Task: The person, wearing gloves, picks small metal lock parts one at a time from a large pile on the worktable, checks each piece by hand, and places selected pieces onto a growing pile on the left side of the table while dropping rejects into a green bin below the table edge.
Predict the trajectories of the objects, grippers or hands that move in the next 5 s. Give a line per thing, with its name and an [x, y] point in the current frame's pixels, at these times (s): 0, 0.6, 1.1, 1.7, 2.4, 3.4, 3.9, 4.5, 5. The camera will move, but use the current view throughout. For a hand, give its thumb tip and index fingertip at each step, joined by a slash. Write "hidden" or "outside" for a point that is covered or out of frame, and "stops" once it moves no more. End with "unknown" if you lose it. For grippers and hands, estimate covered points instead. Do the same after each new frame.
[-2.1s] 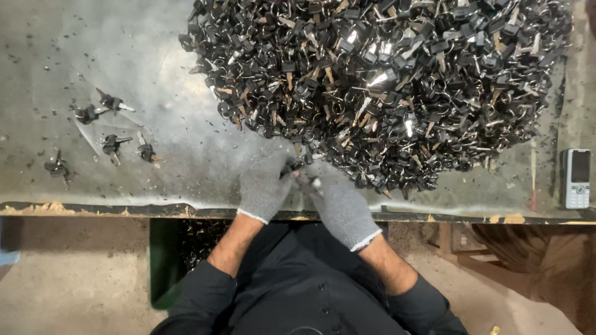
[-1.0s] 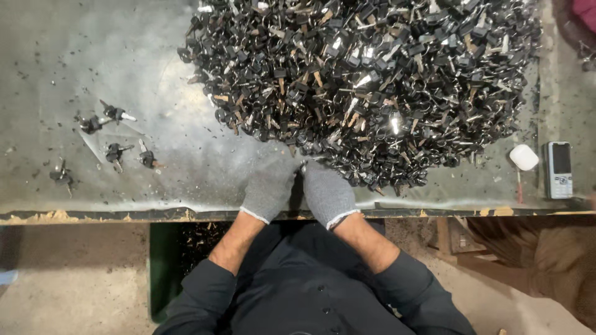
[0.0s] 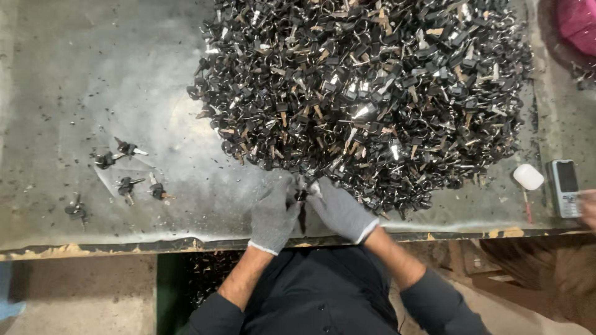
black-headed keys on a ring: [302, 192] [309, 194] [312, 194] [310, 193] [145, 190] stops
black-headed keys on a ring: hidden hidden hidden hidden [313, 200] [307, 187] [312, 196] [316, 189] [308, 198]
left hand: [294, 202]/[293, 183] [294, 206]/[301, 189] [297, 210]/[306, 195] [298, 207]/[303, 196] [306, 202]/[309, 193] [298, 207]/[298, 192] [303, 207]/[305, 196] [302, 208]/[305, 196] [301, 209]/[301, 187]
right hand: [309, 197]/[320, 190] [320, 214]/[320, 204] [318, 220]/[323, 207] [319, 208]/[321, 204] [322, 218]/[326, 201] [317, 214]/[323, 208] [319, 206]/[323, 204] [323, 208]/[326, 204] [316, 207]/[323, 196]

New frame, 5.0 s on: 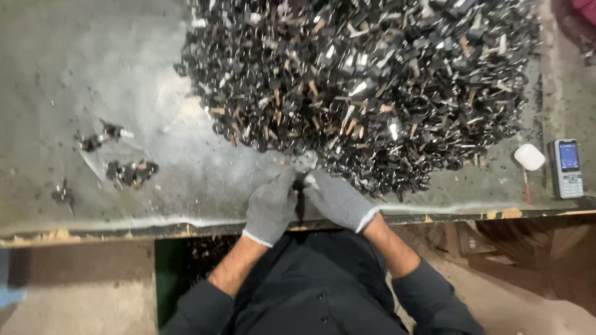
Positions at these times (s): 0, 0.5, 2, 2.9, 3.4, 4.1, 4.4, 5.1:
black-headed keys on a ring: [301, 181] [299, 180] [306, 167] [300, 175] [301, 171] [300, 185] [303, 177] [166, 159]
left hand: [294, 192]/[294, 170] [294, 196]/[293, 200] [292, 190]/[294, 164] [296, 192]/[299, 184] [291, 192]/[300, 180] [291, 190]/[293, 178] [292, 195]/[300, 176] [283, 166]/[276, 158]
right hand: [309, 190]/[317, 179] [319, 201]/[322, 190] [315, 194]/[319, 186] [315, 189]/[320, 184] [313, 201]/[315, 191] [321, 203]/[320, 188] [310, 201]/[315, 190] [311, 197]/[320, 186]

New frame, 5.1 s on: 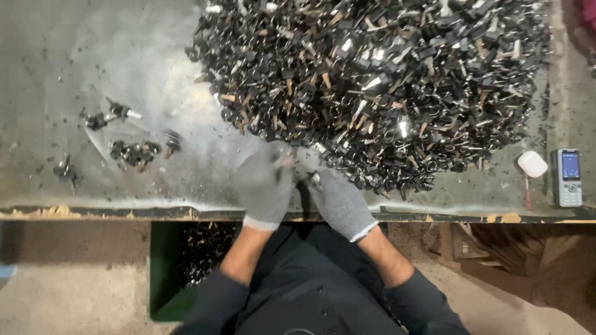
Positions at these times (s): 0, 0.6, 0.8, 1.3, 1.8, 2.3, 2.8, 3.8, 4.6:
black-headed keys on a ring: [172, 142] [119, 105] stops
left hand: [288, 156]/[281, 147] [297, 177]/[300, 167] [296, 183]/[300, 169] [293, 180]/[300, 168] [294, 176]/[301, 167] [295, 182]/[300, 170] [293, 188]/[302, 167] [304, 182]/[305, 170] [308, 200]/[306, 188]
right hand: [314, 190]/[323, 179] [310, 191]/[318, 179] [313, 186]/[319, 176] [321, 188]/[318, 176] [318, 180]/[320, 171] [317, 188]/[317, 180] [316, 188]/[318, 170] [325, 190]/[334, 188] [319, 187]/[325, 185]

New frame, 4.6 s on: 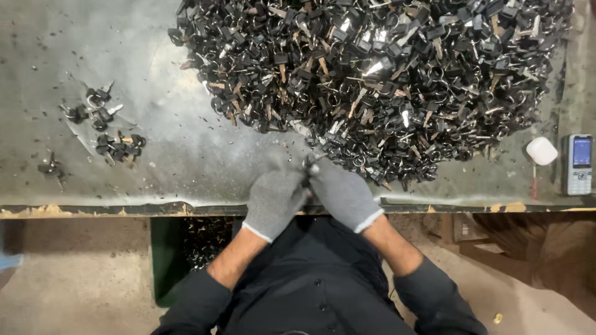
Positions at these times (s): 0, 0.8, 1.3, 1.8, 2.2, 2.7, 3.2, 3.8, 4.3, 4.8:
black-headed keys on a ring: [308, 165] [308, 163] [307, 164] [306, 164] [189, 160] [138, 161] stops
left hand: [305, 192]/[302, 180] [293, 175]/[297, 165] [295, 176]/[297, 166] [296, 173]/[297, 165] [307, 152]/[295, 139] [303, 175]/[317, 159] [298, 175]/[288, 167] [294, 169]/[297, 157] [296, 173]/[300, 162] [292, 176]/[296, 152]
right hand: [316, 179]/[322, 176] [309, 182]/[319, 177] [308, 186]/[318, 175] [315, 178]/[320, 172] [316, 183]/[323, 174] [321, 188]/[326, 178] [314, 188]/[318, 171] [314, 186]/[320, 169] [312, 184]/[317, 168] [317, 181]/[322, 161]

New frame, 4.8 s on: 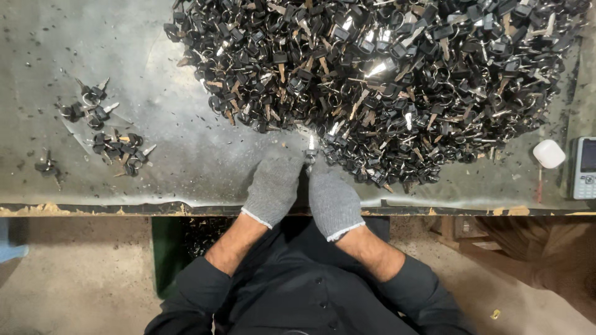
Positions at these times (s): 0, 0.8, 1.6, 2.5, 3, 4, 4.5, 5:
black-headed keys on a ring: [311, 154] [301, 158] [305, 165] [294, 167] [303, 163] [127, 157] stops
black-headed keys on a ring: hidden hidden hidden hidden hidden [314, 172] [306, 162] [306, 165]
left hand: [291, 176]/[295, 152] [286, 168]/[296, 153] [296, 176]/[291, 182] [297, 171]/[293, 156] [291, 172]/[294, 160] [312, 179]/[313, 166] [295, 172]/[298, 159] [296, 173]/[299, 164]
right hand: [317, 182]/[322, 162] [313, 177]/[321, 164] [312, 179]/[318, 165] [309, 200]/[310, 185] [312, 180]/[318, 169] [315, 194]/[318, 182] [314, 182]/[319, 172] [316, 180]/[321, 173]

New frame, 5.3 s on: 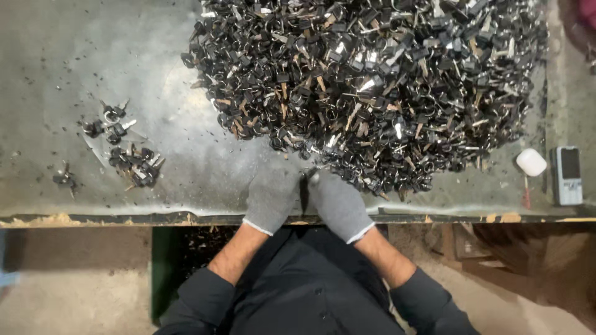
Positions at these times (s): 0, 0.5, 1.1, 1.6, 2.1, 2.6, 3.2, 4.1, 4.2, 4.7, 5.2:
black-headed keys on a ring: [308, 175] [302, 179] [297, 182] [310, 191] [300, 173] [300, 169] [306, 173] [302, 181] [303, 174] [303, 170] [159, 165]
left hand: [291, 181]/[293, 167] [296, 189]/[293, 191] [290, 187]/[286, 183] [311, 179]/[309, 173] [294, 190]/[294, 182] [295, 186]/[296, 180] [294, 189]/[297, 172] [294, 188]/[298, 173] [295, 191]/[304, 176] [294, 190]/[298, 179] [279, 146]/[275, 139]
right hand: [313, 186]/[320, 184] [308, 192]/[314, 176] [311, 198]/[316, 191] [317, 210]/[321, 186] [307, 196]/[310, 176] [315, 192]/[317, 178] [314, 191]/[320, 185] [318, 198]/[320, 186] [316, 199]/[316, 183] [310, 190]/[311, 167] [305, 190]/[320, 188]

